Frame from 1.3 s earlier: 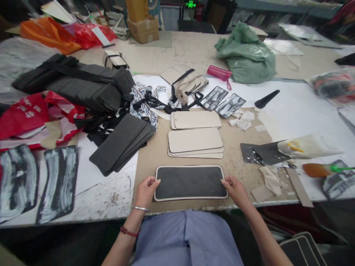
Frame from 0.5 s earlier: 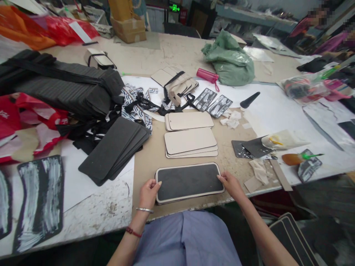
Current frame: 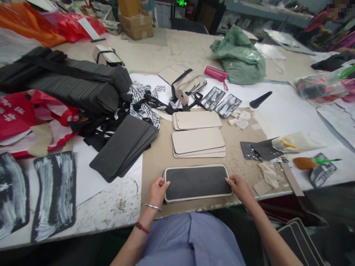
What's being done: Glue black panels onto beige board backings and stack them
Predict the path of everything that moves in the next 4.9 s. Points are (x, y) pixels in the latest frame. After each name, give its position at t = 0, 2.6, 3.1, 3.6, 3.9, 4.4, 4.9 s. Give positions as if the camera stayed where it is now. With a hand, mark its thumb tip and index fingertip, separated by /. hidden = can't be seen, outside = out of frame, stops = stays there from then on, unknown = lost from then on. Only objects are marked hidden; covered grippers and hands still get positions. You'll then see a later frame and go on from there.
black glue-coated panel: (229, 106) (214, 122) (235, 135) (259, 130) (277, 130) (257, 137) (217, 142)
left hand: (169, 182)/(164, 187) (206, 143)/(208, 132) (206, 150)/(213, 142) (218, 142)/(231, 137) (244, 136)/(250, 135) (275, 134)/(267, 135) (192, 139)/(183, 144)

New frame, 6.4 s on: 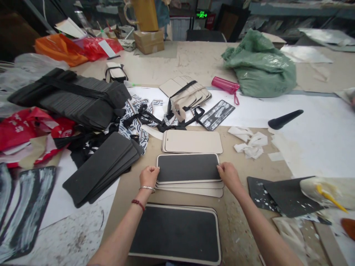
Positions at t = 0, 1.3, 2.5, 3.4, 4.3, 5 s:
black glue-coated panel: (189, 168) (188, 167) (190, 166) (209, 165) (235, 178) (253, 195)
beige backing board: (189, 168) (189, 168) (190, 168) (217, 172) (263, 200) (324, 247)
left hand: (159, 168)/(158, 173) (157, 168)/(157, 164) (162, 168)/(160, 164) (185, 149)/(194, 145) (208, 161)/(214, 151) (216, 188)/(210, 159)
right hand: (219, 167)/(221, 171) (218, 166)/(219, 162) (222, 169)/(221, 165) unknown

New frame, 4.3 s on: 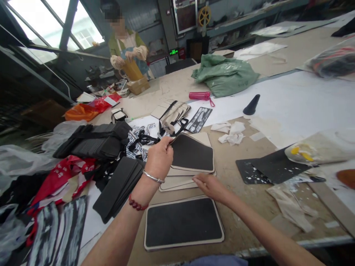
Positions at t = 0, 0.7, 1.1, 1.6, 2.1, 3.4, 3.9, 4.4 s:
black glue-coated panel: (190, 154) (181, 152) (173, 175) (173, 204) (169, 211) (172, 222) (178, 223) (175, 222)
beige backing board: (190, 154) (181, 153) (173, 176) (172, 206) (168, 213) (172, 223) (178, 225) (175, 223)
left hand: (169, 147)/(174, 142) (153, 150)/(153, 141) (137, 177)/(134, 170) (135, 213)/(135, 207) (129, 218)/(131, 210) (136, 230)/(139, 222) (139, 231)/(142, 223) (139, 229)/(142, 223)

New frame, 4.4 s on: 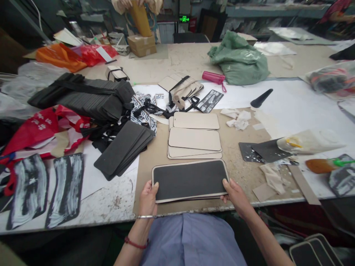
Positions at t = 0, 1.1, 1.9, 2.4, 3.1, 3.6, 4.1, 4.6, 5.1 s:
black glue-coated panel: (210, 101) (210, 101) (210, 101) (210, 100) (219, 95) (222, 123) (197, 141) stops
right hand: (222, 180)/(222, 185) (221, 184)/(222, 189) (228, 172)/(233, 178) (201, 109)/(203, 109) (230, 77)/(234, 84) (260, 99)/(268, 106) (221, 137)/(224, 140) (219, 140)/(221, 140) (218, 140)/(219, 140)

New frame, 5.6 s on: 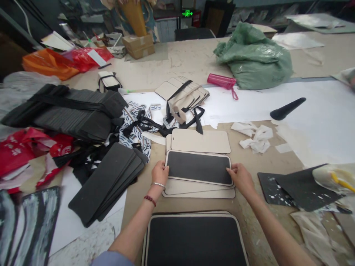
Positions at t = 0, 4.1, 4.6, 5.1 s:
black glue-coated panel: (199, 168) hidden outside outside
beige backing board: (199, 169) outside outside outside
left hand: (167, 167)/(166, 164) outside unknown

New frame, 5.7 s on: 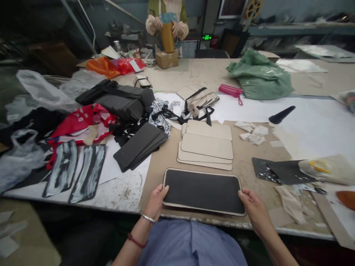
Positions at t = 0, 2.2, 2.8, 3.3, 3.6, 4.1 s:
black glue-coated panel: (203, 191) (226, 188) (204, 190) (204, 191) (200, 191) (198, 188)
beige backing board: (203, 192) (226, 188) (204, 191) (204, 192) (200, 191) (198, 188)
left hand: (171, 186)/(172, 184) (195, 156)/(191, 147) (174, 185)/(175, 182) (170, 183)/(173, 181) stops
right hand: (238, 191)/(237, 191) (252, 203)/(238, 203) (244, 197)/(235, 197) (235, 196)/(232, 194) (231, 195)/(228, 193) (232, 193)/(226, 192)

